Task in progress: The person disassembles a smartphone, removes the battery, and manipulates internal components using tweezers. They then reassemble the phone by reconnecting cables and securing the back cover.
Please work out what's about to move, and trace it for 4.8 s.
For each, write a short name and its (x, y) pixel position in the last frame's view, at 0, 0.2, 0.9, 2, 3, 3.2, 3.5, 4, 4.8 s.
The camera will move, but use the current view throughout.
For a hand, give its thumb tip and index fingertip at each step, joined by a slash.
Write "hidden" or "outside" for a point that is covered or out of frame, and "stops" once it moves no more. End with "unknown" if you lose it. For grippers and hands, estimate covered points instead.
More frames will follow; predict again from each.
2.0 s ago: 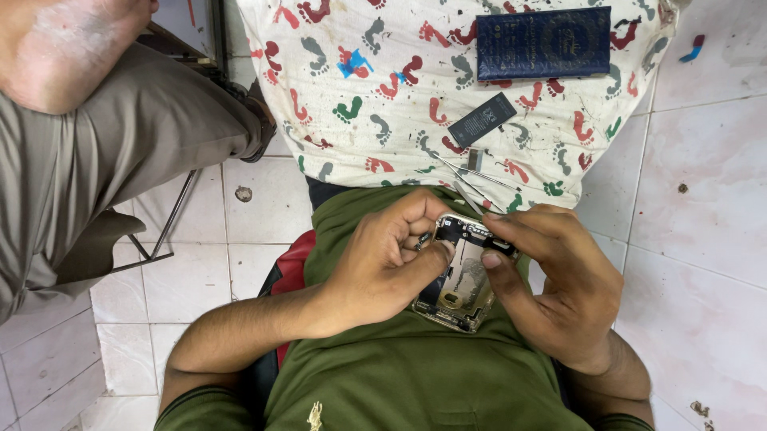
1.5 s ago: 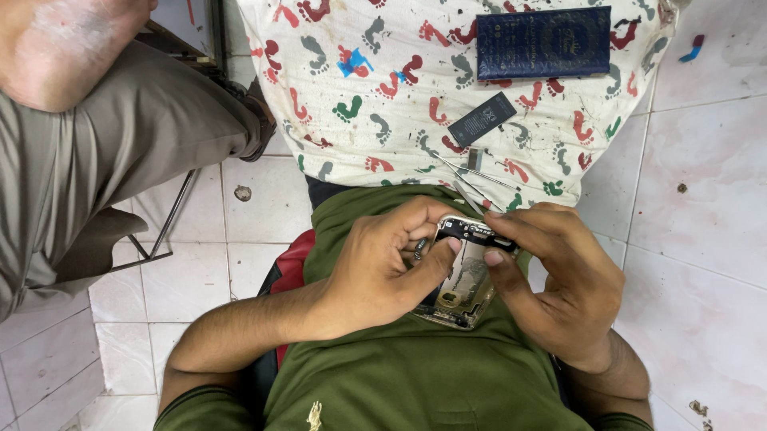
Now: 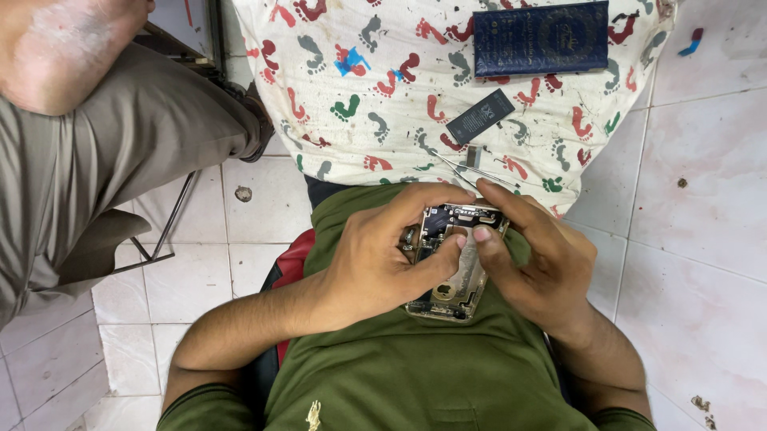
left hand: (457, 245)/(462, 195) (461, 238)/(468, 192) (461, 246)/(465, 200) (467, 247)/(476, 200) (455, 247)/(443, 219) (454, 245)/(440, 221) stops
right hand: (480, 229)/(492, 185) (483, 234)/(492, 185) (499, 224)/(501, 220) (500, 237)/(524, 231) (479, 243)/(501, 229) (477, 243)/(497, 233) (477, 243)/(495, 235) (481, 240)/(515, 238) (492, 236)/(525, 235)

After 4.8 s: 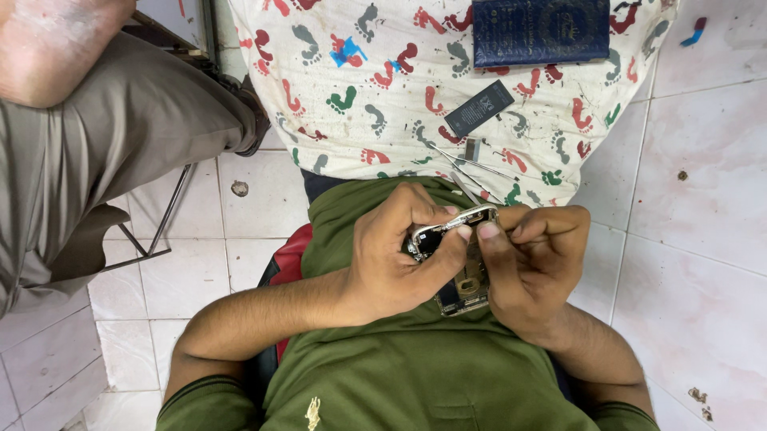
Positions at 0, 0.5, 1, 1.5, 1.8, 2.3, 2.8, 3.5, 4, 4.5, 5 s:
opened gold smartphone housing: (459, 262) (459, 271) (465, 275) (468, 279) (468, 282) (469, 283) (469, 292) (474, 300) (472, 303) (477, 299) (479, 350)
left hand: (462, 232)/(437, 220) (457, 239)/(434, 232) (466, 253)/(450, 235) (463, 253)/(449, 240) (466, 261)/(449, 248) (463, 265)/(449, 250) (466, 281)/(455, 266) (476, 289)/(464, 277) (468, 308)/(469, 282) (465, 296)/(465, 278) (476, 386)/(445, 369)
right hand: (491, 230)/(524, 229) (484, 231)/(478, 203) (491, 234)/(493, 219) (499, 238)/(496, 226) (508, 237)/(499, 228) (503, 242)/(497, 232) (496, 270)/(501, 252) (506, 294)/(516, 272) (495, 291)/(509, 268) (503, 289)/(512, 267) (486, 370)/(506, 361)

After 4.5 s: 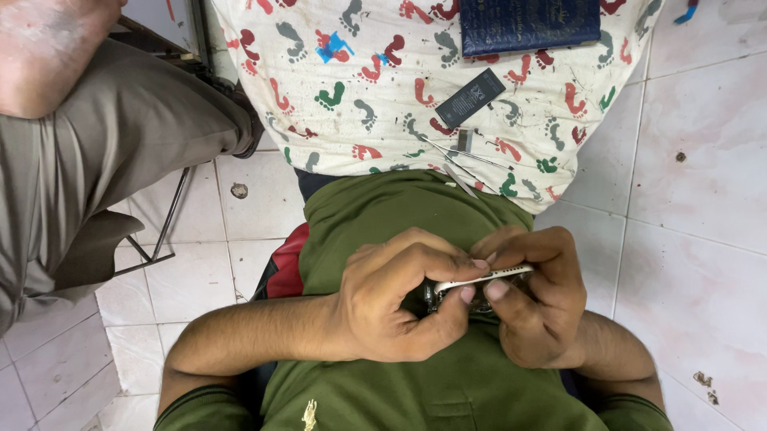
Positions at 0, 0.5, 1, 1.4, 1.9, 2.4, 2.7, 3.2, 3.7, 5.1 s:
opened gold smartphone housing: (476, 291) (479, 342) (476, 347) (471, 315) (468, 250) (464, 251) (465, 252) (471, 255) (473, 262) (473, 242)
left hand: (464, 288)/(463, 270) (477, 377)/(445, 362) (484, 397)/(477, 388) (472, 329)/(484, 298) (440, 257)/(457, 182) (427, 269)/(436, 167) (429, 270)/(440, 168) (441, 280)/(442, 189) (436, 264)/(442, 161) (443, 263)/(435, 215)
right hand: (502, 279)/(511, 257) (488, 361)/(507, 351) (498, 409)/(514, 394) (499, 308)/(505, 292) (482, 246)/(496, 182) (466, 264)/(480, 164) (466, 267)/(482, 170) (467, 272)/(494, 180) (475, 288)/(486, 211) (456, 251)/(480, 242)

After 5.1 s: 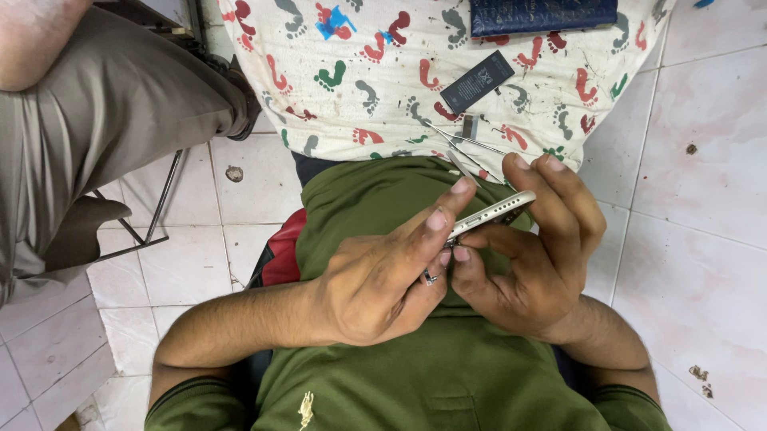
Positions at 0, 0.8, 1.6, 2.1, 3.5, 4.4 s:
opened gold smartphone housing: (475, 232) (484, 238) (515, 277) (520, 281) (527, 225) (493, 229)
left hand: (444, 253)/(439, 204) (439, 261)/(455, 204) (446, 286)/(482, 249) (452, 291)/(481, 244) (453, 257)/(487, 201) (434, 261)/(466, 215)
right hand: (457, 241)/(481, 232) (484, 248)/(560, 203) (484, 279)/(500, 212) (471, 305)/(517, 206) (507, 230)/(612, 181) (495, 226)/(571, 163)

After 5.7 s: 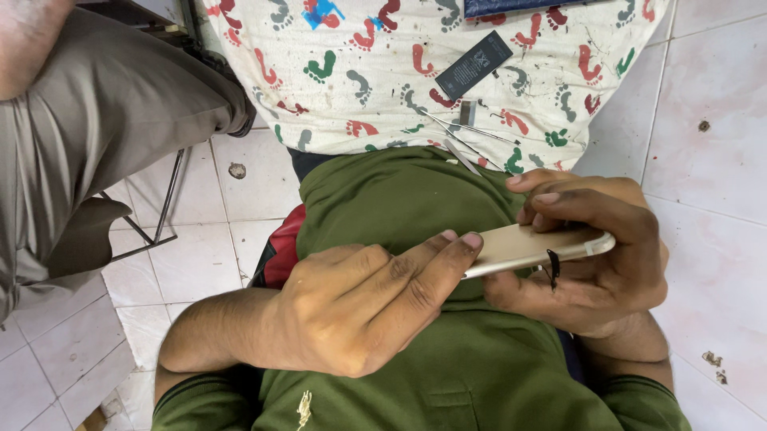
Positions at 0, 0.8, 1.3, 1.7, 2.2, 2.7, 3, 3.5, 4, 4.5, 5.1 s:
opened gold smartphone housing: (494, 251) (466, 236) (459, 237) (442, 219) (448, 230) (445, 223) (446, 227) (443, 242) (464, 261) (470, 256) (471, 251)
left hand: (434, 263)/(465, 232) (424, 255)/(450, 225) (426, 250)/(444, 225) (434, 218)/(426, 201) (434, 218)/(425, 213) (435, 218)/(426, 207) (429, 214)/(434, 208) (435, 226)/(424, 225) (444, 250)/(452, 240) (455, 264)/(461, 246) (458, 259)/(463, 237)
right hand: (487, 267)/(563, 199) (460, 233)/(459, 212) (456, 229)/(461, 209) (460, 225)/(473, 212) (446, 235)/(476, 202) (451, 215)/(455, 199) (446, 216)/(457, 203) (450, 240)/(456, 225) (476, 269)/(522, 235) (473, 290)/(526, 251) (465, 261)/(498, 232)

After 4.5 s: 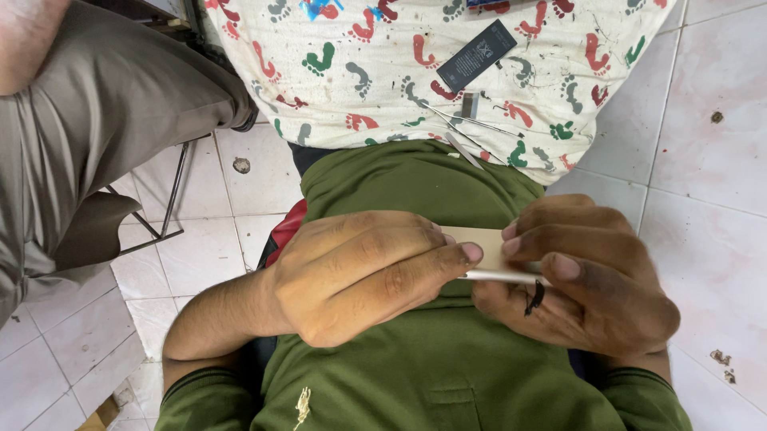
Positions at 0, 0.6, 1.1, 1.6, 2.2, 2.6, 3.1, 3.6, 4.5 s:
opened gold smartphone housing: (470, 253) (472, 247) (481, 224) (482, 246) (482, 194) (475, 201) (470, 217) (463, 210) (495, 194)
left hand: (455, 260)/(460, 243) (458, 256)/(462, 233) (442, 223)/(454, 181) (445, 238)/(468, 199) (437, 229)/(451, 167) (433, 241)/(456, 175) (430, 253)/(462, 192) (429, 243)/(459, 181) (438, 245)/(448, 183)
right hand: (474, 286)/(527, 247) (467, 257)/(500, 227) (490, 232)/(602, 144) (493, 262)/(593, 147) (473, 223)/(480, 220) (462, 229)/(471, 212) (461, 224)/(473, 220) (468, 225)/(471, 220) (474, 216)/(520, 197)

